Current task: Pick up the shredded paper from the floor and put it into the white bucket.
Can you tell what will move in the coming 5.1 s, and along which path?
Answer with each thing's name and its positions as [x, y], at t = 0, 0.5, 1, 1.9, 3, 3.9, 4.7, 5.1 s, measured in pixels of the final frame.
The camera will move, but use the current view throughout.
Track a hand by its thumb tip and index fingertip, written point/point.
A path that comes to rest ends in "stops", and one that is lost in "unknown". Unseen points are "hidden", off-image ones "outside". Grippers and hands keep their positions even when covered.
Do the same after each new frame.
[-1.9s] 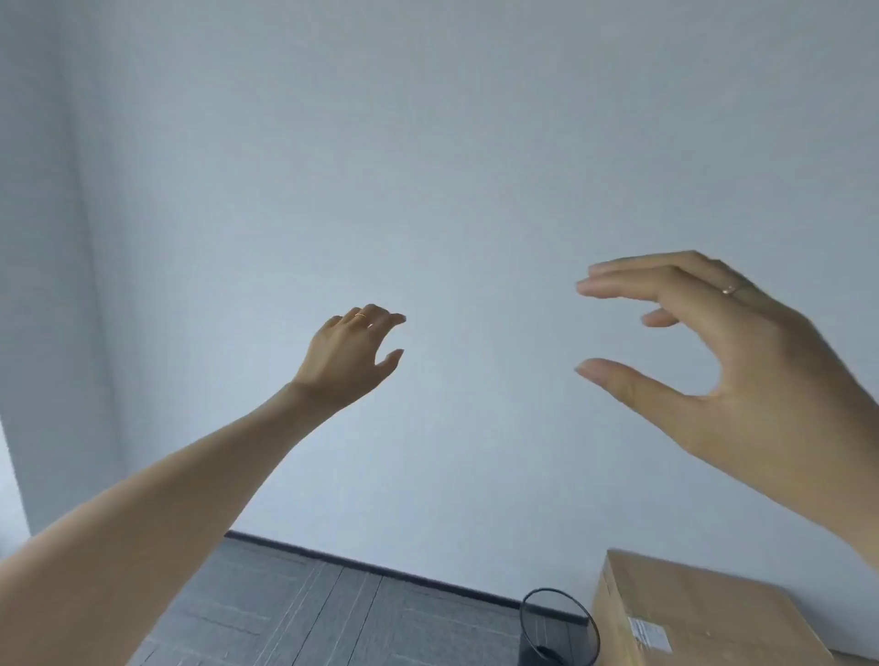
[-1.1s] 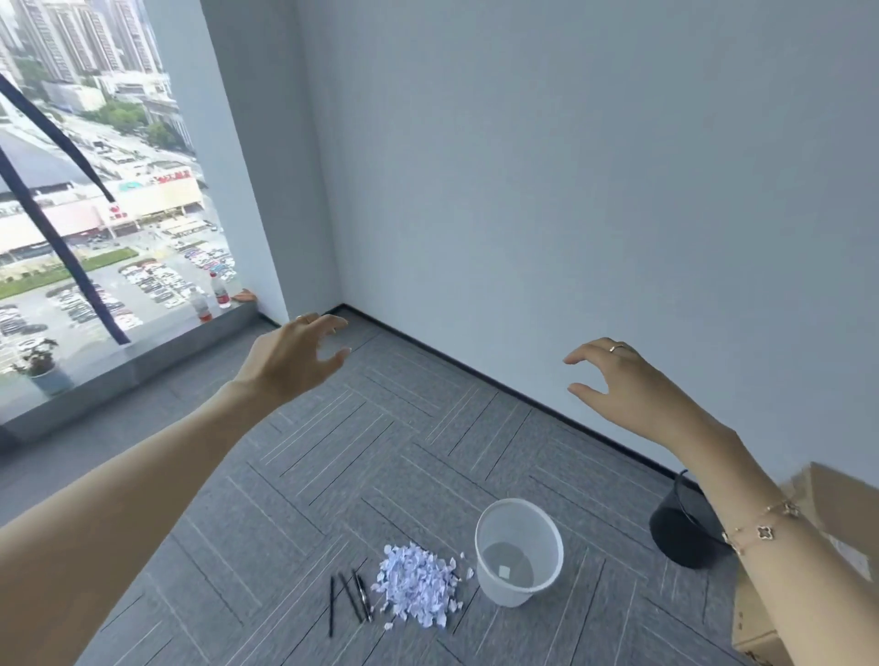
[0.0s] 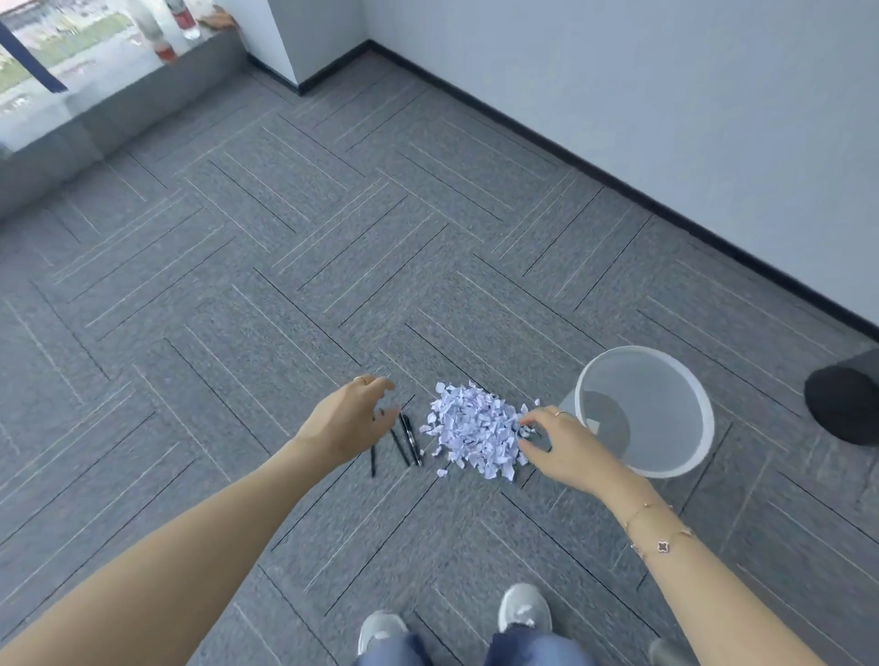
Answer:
shredded white paper: [475, 428] [475, 428] [478, 433] [478, 428] [476, 430] [478, 433] [627, 418] [655, 427]
left hand: [398, 405]/[395, 382] [447, 417]/[445, 402] [465, 437]/[468, 415] [474, 423]/[466, 423] [461, 425]/[456, 425] [463, 415]/[459, 423] [604, 364]/[586, 374] [638, 386]/[622, 399]
right hand: [518, 438]/[518, 419] [490, 441]/[489, 426] [495, 438]/[502, 417] [487, 436]/[495, 433] [488, 436]/[493, 424] [494, 429]/[499, 434] [633, 392]/[640, 401] [658, 404]/[667, 422]

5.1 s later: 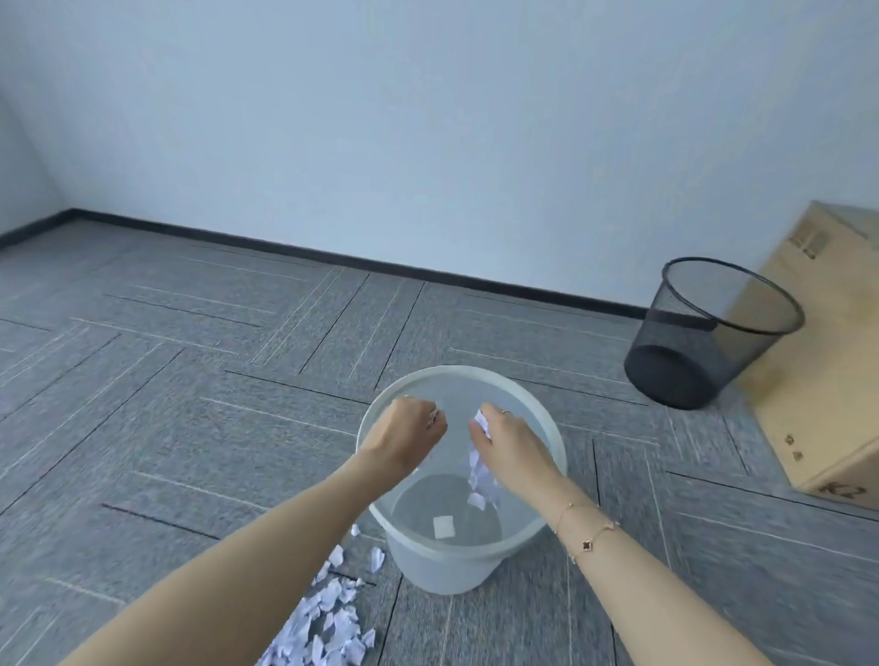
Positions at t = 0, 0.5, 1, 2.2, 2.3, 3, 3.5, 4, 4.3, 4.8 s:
shredded white paper: [478, 453] [447, 515] [447, 515] [447, 515] [447, 515] [237, 661] outside outside stops
left hand: [435, 409]/[418, 436] [446, 432]/[441, 430] [447, 465]/[450, 437] [173, 645]/[184, 591] [180, 638]/[189, 589] [217, 615]/[227, 582] outside/[209, 622] [233, 656]/[227, 615] [222, 637]/[225, 630] [221, 637]/[219, 652]
right hand: [472, 422]/[490, 438] [470, 449]/[484, 450] [477, 462]/[476, 447] [298, 604]/[292, 580] [290, 603]/[288, 575] [258, 601]/[249, 577] [268, 659]/[273, 611] [249, 652]/[260, 605] [251, 640]/[266, 629] [261, 634]/[280, 641]

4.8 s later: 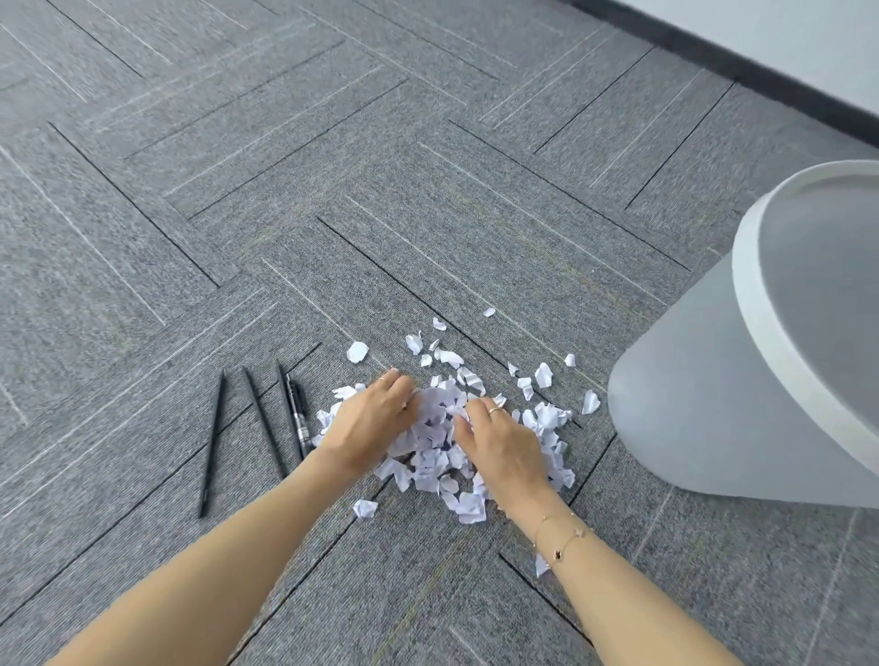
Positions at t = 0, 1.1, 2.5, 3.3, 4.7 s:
shredded white paper: [434, 437] [550, 326] outside [811, 405] [811, 405]
left hand: [416, 395]/[411, 407] [459, 271]/[453, 301] outside/[857, 292] [863, 293]/outside [345, 363]/[362, 327]
right hand: [458, 414]/[472, 429] [595, 264]/[624, 311] outside outside [536, 404]/[531, 394]

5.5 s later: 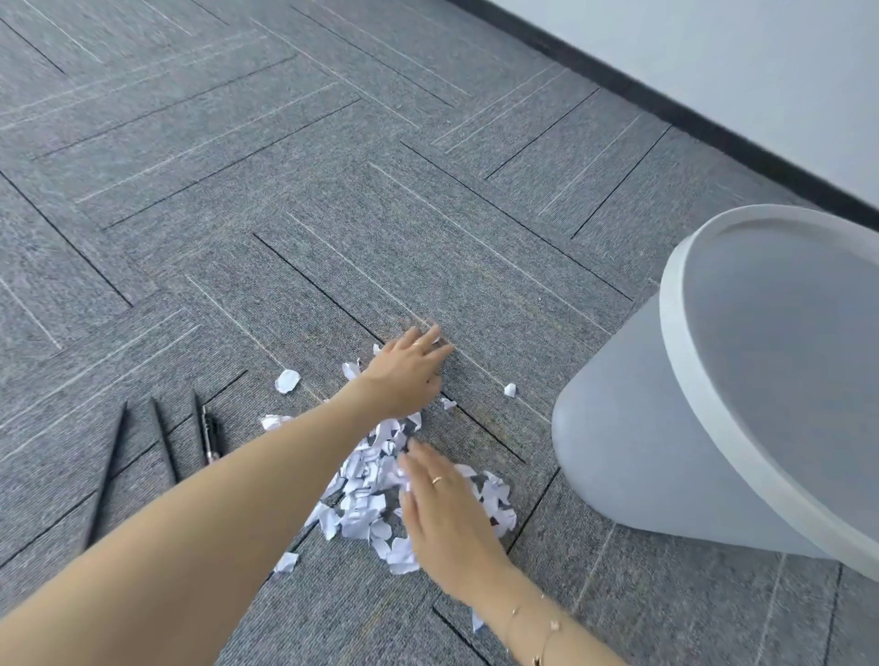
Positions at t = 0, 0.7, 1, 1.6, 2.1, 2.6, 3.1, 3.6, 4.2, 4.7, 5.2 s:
shredded white paper: [385, 481] [371, 483] [375, 481] [361, 493] [378, 515] [371, 478] [363, 473] [365, 487] [380, 489] [492, 355] outside
left hand: [441, 372]/[455, 337] [348, 383]/[344, 339] [345, 407]/[351, 360] [356, 449]/[361, 402] [326, 511]/[307, 444] [356, 483]/[354, 426] [363, 463]/[363, 411] [366, 473]/[358, 465] [351, 469]/[340, 490] [412, 330]/[391, 355] outside
right hand: [404, 486]/[398, 447] [420, 464]/[416, 423] [416, 399]/[421, 357] [394, 450]/[387, 413] [471, 550]/[512, 498] [391, 489]/[420, 437] [375, 468]/[401, 420] [372, 473]/[383, 466] [415, 466]/[425, 481] [547, 310]/[554, 343] outside

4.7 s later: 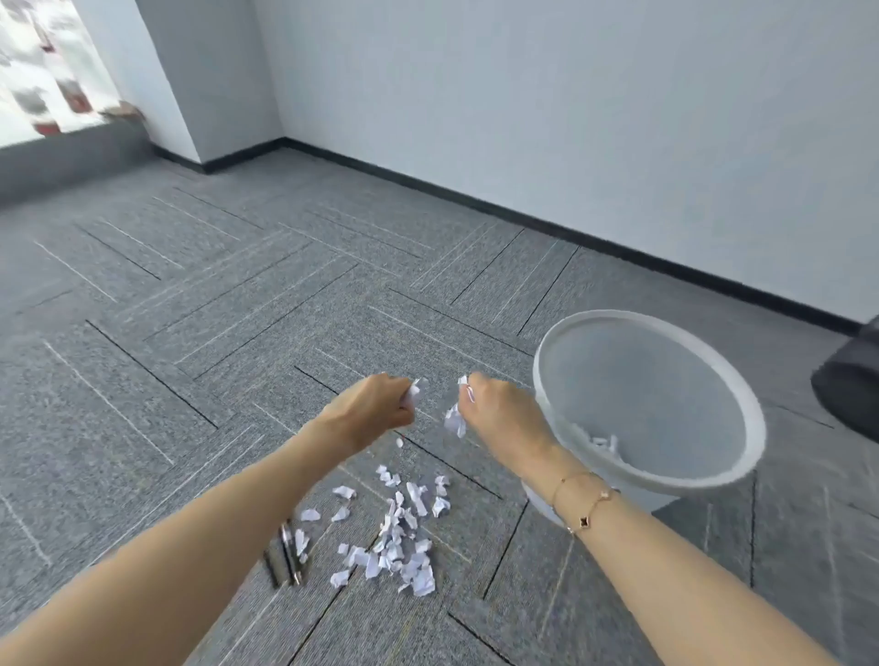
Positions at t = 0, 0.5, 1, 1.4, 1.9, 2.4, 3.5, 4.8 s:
shredded white paper: [446, 408] [642, 331] [651, 368] [613, 444] [613, 444] [613, 444] [613, 444] [390, 541]
left hand: [407, 404]/[397, 415] [606, 329]/[598, 324] [624, 354]/[610, 368] [623, 366]/[618, 376] [594, 358]/[607, 359] [427, 351]/[436, 340] [369, 462]/[377, 433] [347, 555]/[335, 515]
right hand: [467, 382]/[477, 398] [676, 309]/[687, 330] [669, 354]/[682, 367] [665, 363]/[683, 390] [660, 385]/[651, 401] [514, 365]/[507, 354] [404, 452]/[395, 432] [393, 587]/[422, 524]

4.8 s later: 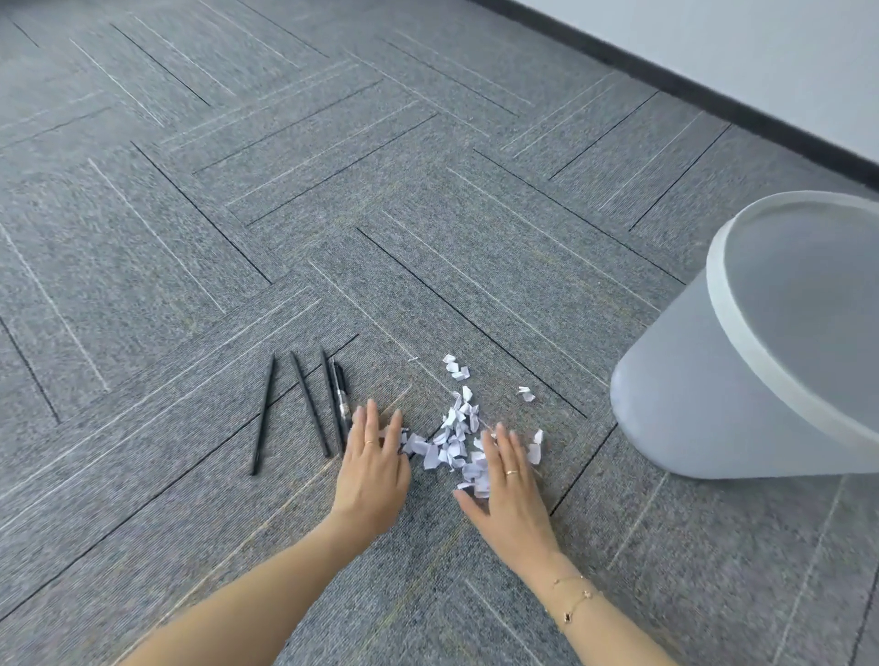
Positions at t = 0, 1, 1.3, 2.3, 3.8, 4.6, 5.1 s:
shredded white paper: [456, 439] [467, 414] [460, 386] [453, 403] [470, 372] [528, 257] [770, 213]
left hand: [407, 444]/[395, 401] [465, 431]/[443, 376] [462, 395]/[463, 350] [452, 414]/[448, 375] [472, 376]/[456, 368] [531, 256]/[519, 265] [852, 194]/[863, 186]
right hand: [454, 486]/[492, 428] [502, 408]/[525, 375] [464, 395]/[481, 359] [463, 407]/[467, 402] [491, 383]/[502, 394] [747, 267]/[687, 274] outside

